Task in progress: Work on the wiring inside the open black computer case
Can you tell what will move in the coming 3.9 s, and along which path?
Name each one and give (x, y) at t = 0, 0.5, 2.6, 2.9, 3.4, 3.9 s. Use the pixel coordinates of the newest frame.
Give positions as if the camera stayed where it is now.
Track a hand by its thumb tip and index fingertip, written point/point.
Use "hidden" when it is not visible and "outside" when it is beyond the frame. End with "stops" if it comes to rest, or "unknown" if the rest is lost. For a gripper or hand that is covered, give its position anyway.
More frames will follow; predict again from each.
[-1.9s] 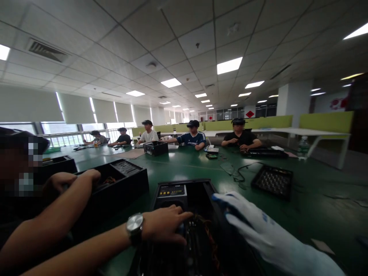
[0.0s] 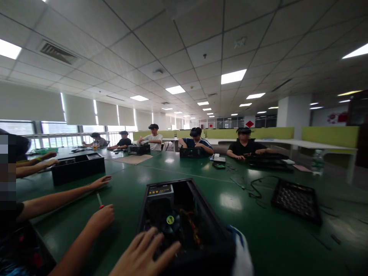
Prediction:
open black computer case with black fan: (178, 226) (149, 194) stops
open black computer case with teal fan: (193, 152) (193, 152) (193, 152) (193, 152) (237, 176) (279, 253)
left hand: (153, 264)/(171, 242) (204, 242)/(208, 228) (206, 238)/(209, 232) (211, 193)/(209, 183) (209, 182)/(203, 180) (206, 258)/(213, 223)
right hand: (205, 221)/(209, 214) (216, 216)/(213, 211) (262, 231)/(257, 223) (265, 234)/(260, 225) (274, 225)/(268, 215) (276, 214)/(266, 200)

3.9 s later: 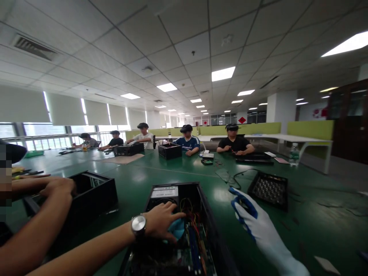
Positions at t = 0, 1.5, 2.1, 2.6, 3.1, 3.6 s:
open black computer case with teal fan: (175, 230) (185, 216) (129, 185) stops
open black computer case with gray power supply: (170, 152) (170, 152) (170, 152) (170, 152) (170, 152) (179, 171)
right hand: (234, 203)/(232, 191) (239, 257)/(229, 250) (184, 213)/(181, 206) (239, 210)/(233, 203) (238, 204)/(236, 200) (241, 213)/(232, 202)

